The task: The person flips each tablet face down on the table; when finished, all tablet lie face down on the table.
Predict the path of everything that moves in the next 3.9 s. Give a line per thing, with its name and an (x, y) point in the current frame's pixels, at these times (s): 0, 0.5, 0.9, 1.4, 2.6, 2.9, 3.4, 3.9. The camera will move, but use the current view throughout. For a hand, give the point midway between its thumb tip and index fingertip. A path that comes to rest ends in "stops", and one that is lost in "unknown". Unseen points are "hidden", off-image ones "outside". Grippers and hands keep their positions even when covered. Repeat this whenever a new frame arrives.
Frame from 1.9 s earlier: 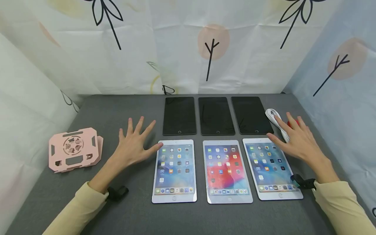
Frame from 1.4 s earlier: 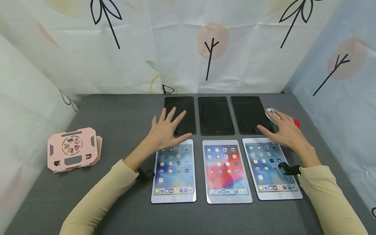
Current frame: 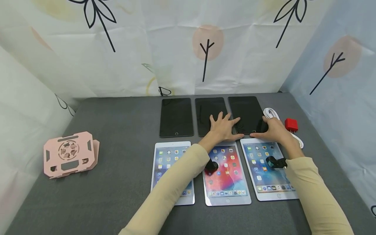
space gray tablet: (247, 115) (247, 115) (249, 110) (251, 105) (240, 100) (239, 100) (235, 101) (238, 105)
left hand: (242, 126) (241, 126) (242, 124) (247, 122) (248, 103) (244, 103) (238, 104) (234, 107)
right hand: (258, 126) (261, 123) (260, 117) (261, 110) (244, 112) (242, 119) (243, 120) (250, 120)

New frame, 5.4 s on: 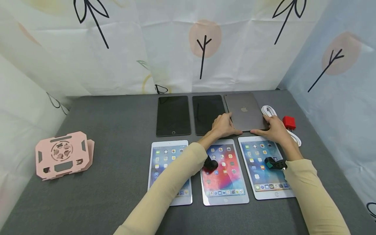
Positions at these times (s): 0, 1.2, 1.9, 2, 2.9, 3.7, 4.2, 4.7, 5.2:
left hand: (237, 121) (238, 123) (218, 121) (213, 121) (198, 122) (199, 126) (199, 126) (199, 125) (202, 124)
right hand: (257, 124) (256, 125) (240, 119) (237, 119) (224, 125) (223, 125) (223, 125) (223, 122) (224, 116)

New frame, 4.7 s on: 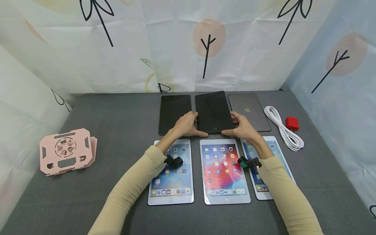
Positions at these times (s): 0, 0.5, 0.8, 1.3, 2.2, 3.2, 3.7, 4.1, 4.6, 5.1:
space gray tablet: (214, 112) (216, 109) (219, 107) (226, 105) (229, 102) (221, 100) (217, 102) (217, 105) (216, 107) (214, 111)
left hand: (201, 124) (204, 123) (209, 124) (220, 123) (232, 119) (225, 105) (216, 104) (209, 106) (205, 111) (202, 117)
right hand: (225, 122) (227, 116) (229, 114) (234, 111) (235, 108) (226, 118) (225, 122) (228, 121) (229, 122) (226, 125)

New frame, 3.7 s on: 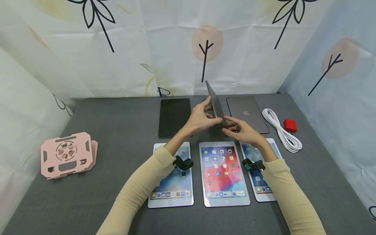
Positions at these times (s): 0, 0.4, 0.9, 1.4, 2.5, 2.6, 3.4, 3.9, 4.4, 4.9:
space gray tablet: (216, 105) (216, 108) (215, 110) (213, 113) (212, 116) stops
left hand: (215, 106) (207, 108) (204, 113) (201, 120) (200, 125) (200, 125) (200, 126) (200, 125) (193, 125) (170, 123)
right hand: (224, 124) (226, 123) (228, 124) (225, 127) (225, 128) (225, 128) (225, 128) (222, 128) (210, 124) (198, 122)

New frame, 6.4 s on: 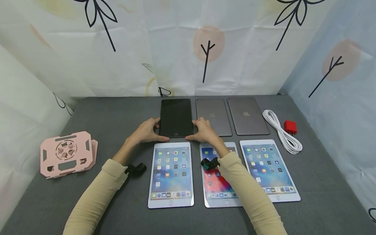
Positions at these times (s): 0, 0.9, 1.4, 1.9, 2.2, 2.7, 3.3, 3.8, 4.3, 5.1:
space gray tablet: (176, 118) (176, 117) (175, 113) (178, 110) (179, 109) (178, 106) (175, 104) (170, 107) (177, 109) (177, 115)
left hand: (162, 128) (162, 128) (165, 129) (173, 129) (176, 127) (177, 118) (176, 112) (165, 108) (164, 111) (163, 122)
right hand: (188, 129) (188, 126) (185, 119) (184, 115) (183, 114) (180, 113) (179, 116) (181, 125) (188, 124) (188, 126)

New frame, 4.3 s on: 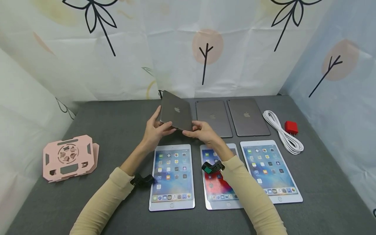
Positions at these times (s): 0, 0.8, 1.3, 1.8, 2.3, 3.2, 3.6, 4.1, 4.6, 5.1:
space gray tablet: (177, 111) (177, 117) (176, 119) stops
left hand: (164, 114) (163, 125) (162, 130) (162, 131) (162, 131) (161, 136) (165, 141) (201, 148) (226, 148) (241, 149)
right hand: (188, 126) (188, 128) (187, 136) (187, 138) (186, 135) (184, 138) (192, 142) (236, 143) (263, 148) (271, 150)

